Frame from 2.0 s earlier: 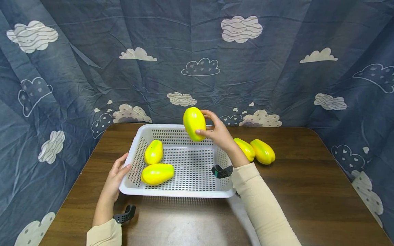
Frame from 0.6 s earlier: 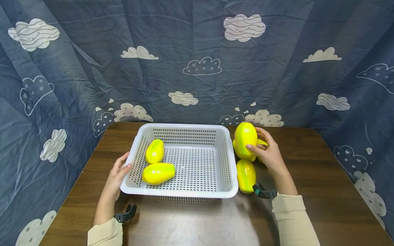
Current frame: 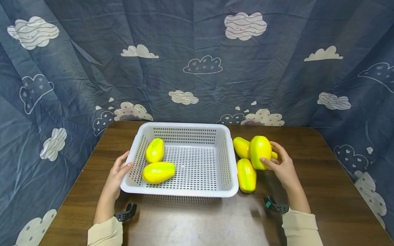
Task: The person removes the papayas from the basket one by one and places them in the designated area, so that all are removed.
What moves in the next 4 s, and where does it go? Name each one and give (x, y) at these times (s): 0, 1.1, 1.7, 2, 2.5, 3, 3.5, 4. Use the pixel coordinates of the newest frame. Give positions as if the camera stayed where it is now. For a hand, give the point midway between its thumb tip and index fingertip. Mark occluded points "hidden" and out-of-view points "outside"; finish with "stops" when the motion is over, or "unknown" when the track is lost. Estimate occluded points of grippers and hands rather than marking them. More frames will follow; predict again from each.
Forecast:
yellow papaya: (260, 152) (263, 177) stops
right hand: (270, 149) (273, 171) (273, 169) (274, 167) (274, 160) (269, 150) (257, 141) (235, 136)

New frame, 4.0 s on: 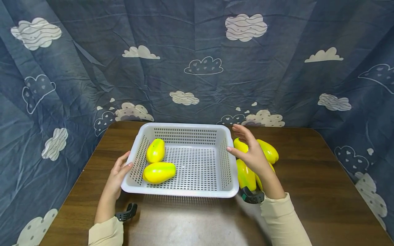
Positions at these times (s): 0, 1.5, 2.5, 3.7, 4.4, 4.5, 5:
yellow papaya: (159, 173) (159, 173) (159, 173) (160, 172) (158, 170) (158, 169) (159, 162)
right hand: (236, 136) (182, 145) (172, 162) (169, 168) (169, 165) (169, 165) (171, 158)

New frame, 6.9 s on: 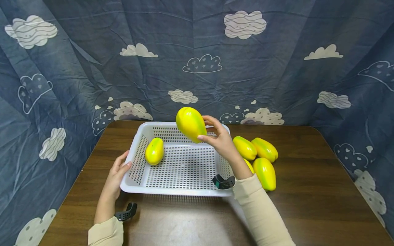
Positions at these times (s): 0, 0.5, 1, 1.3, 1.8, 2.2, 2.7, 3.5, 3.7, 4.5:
yellow papaya: (191, 125) (209, 124) (234, 129) (245, 133) (268, 145) (277, 157) (285, 168) (282, 176) stops
right hand: (205, 127) (224, 127) (247, 132) (257, 137) (279, 149) (288, 160) (296, 170) (292, 176) (292, 176) (295, 171)

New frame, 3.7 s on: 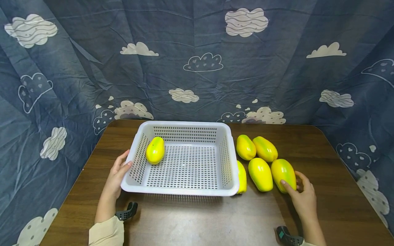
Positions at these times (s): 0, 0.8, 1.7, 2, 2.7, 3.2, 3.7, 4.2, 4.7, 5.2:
right hand: (294, 175) (297, 170) (287, 149) (277, 143) (242, 130) (212, 128) (193, 129) (183, 132) (174, 137) (166, 142)

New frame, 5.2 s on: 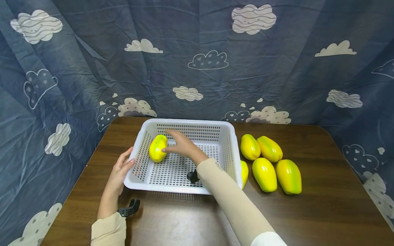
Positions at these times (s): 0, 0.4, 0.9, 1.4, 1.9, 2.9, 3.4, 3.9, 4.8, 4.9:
yellow papaya: (158, 148) (158, 149) (158, 151) (161, 155) (162, 152) (164, 141) (169, 137) (181, 131) (217, 127) (222, 127)
right hand: (169, 140) (167, 144) (162, 150) (159, 154) (163, 148) (169, 138) (174, 134) (187, 129) (224, 125) (228, 125)

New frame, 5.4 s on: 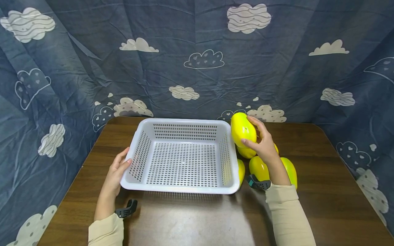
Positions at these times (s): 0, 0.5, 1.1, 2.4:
yellow papaya: (243, 131) (266, 139) (293, 146) hidden
right hand: (250, 128) (272, 134) (299, 143) unknown

